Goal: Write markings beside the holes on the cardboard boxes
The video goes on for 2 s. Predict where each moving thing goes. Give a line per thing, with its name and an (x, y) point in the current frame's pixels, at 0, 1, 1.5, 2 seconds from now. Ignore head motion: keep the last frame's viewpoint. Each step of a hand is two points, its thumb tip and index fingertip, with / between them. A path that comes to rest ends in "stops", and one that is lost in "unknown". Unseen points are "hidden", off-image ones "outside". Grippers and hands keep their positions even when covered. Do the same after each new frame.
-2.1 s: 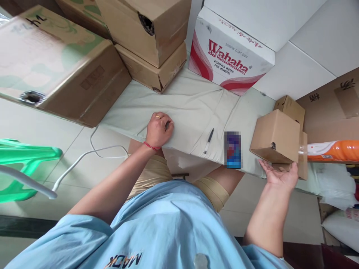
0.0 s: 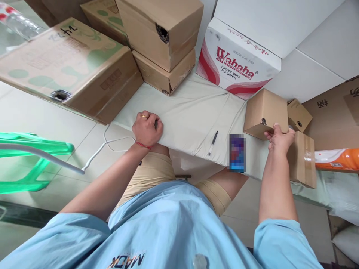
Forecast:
small brown cardboard box with a corner hole: (266, 114) (272, 105) stops

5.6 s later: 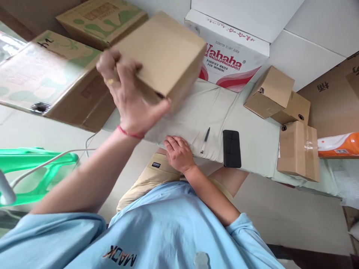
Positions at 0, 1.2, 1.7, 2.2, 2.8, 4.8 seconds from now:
long plain cardboard box with a corner hole: (160, 60) (184, 139) (186, 161) (206, 155) (217, 155) (174, 133)
left hand: (164, 101)/(139, 67) (127, 148)/(150, 139) unknown
right hand: (167, 150)/(162, 143) (221, 158)/(230, 142) (227, 174)/(231, 158) unknown

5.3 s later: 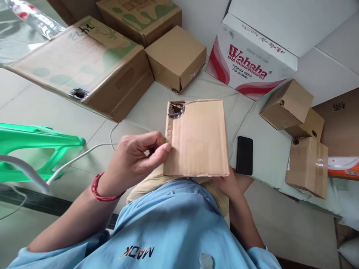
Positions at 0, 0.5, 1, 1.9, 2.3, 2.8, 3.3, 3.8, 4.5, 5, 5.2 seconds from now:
long plain cardboard box with a corner hole: (196, 138) (218, 148) (217, 143) (217, 143) (217, 141) stops
black gel pen: hidden hidden hidden (265, 107) (254, 107) (255, 106) (253, 109) (245, 114) (244, 113) (246, 112) (252, 110)
left hand: (171, 144)/(157, 160) (191, 152)/(207, 145) (193, 146)/(209, 137) (200, 152)/(209, 142) (206, 158)/(209, 143) (204, 155)/(209, 142) (198, 154)/(207, 141) (199, 155)/(207, 141) (197, 153)/(206, 141) (200, 154)/(206, 141) (201, 155)/(207, 142)

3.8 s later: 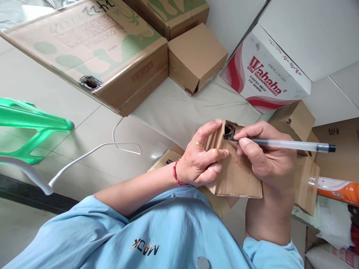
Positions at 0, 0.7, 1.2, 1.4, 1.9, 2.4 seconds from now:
black gel pen: (283, 143) (284, 144) (283, 141) (291, 141) (291, 140) (282, 139)
right hand: (240, 138)/(237, 143) (240, 137)/(236, 141) (240, 137)/(237, 143) (248, 134)/(242, 140) (249, 134)/(243, 140) (244, 128)/(240, 129)

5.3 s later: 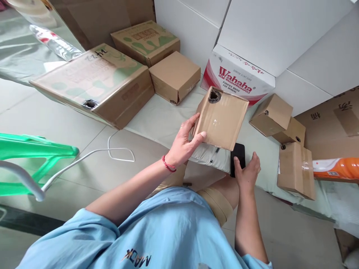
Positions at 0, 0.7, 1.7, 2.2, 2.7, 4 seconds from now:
long plain cardboard box with a corner hole: (221, 119) (240, 109) (238, 110) hidden hidden (211, 110)
black smartphone: (238, 159) (237, 159) (259, 154) (243, 114) (244, 115) (228, 154)
left hand: (203, 134)/(201, 115) (230, 126)/(236, 115) (230, 128)/(246, 114) unknown
right hand: (237, 157)/(253, 151) (231, 161)/(244, 161) (248, 157)/(266, 155) (227, 122)/(258, 112) (226, 123)/(259, 113) (229, 156)/(236, 146)

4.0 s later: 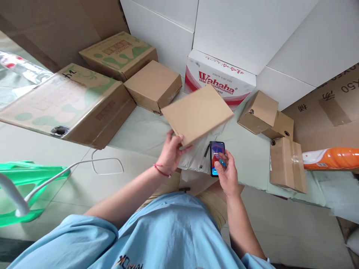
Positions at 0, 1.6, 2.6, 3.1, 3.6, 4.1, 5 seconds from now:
long plain cardboard box with a corner hole: (197, 115) (252, 153) (252, 153) (260, 154) (266, 153) stops
left hand: (183, 136)/(179, 130) (171, 141)/(172, 144) (170, 141)/(171, 144) (170, 141)/(171, 144) (170, 141)/(171, 144) (172, 143)/(172, 145) (137, 142)/(137, 139)
right hand: (215, 162)/(224, 150) (249, 113)/(253, 112) (248, 114)/(261, 112) (247, 163)/(260, 152) (241, 157)/(253, 148) (260, 171)/(288, 164) (176, 155)/(173, 147)

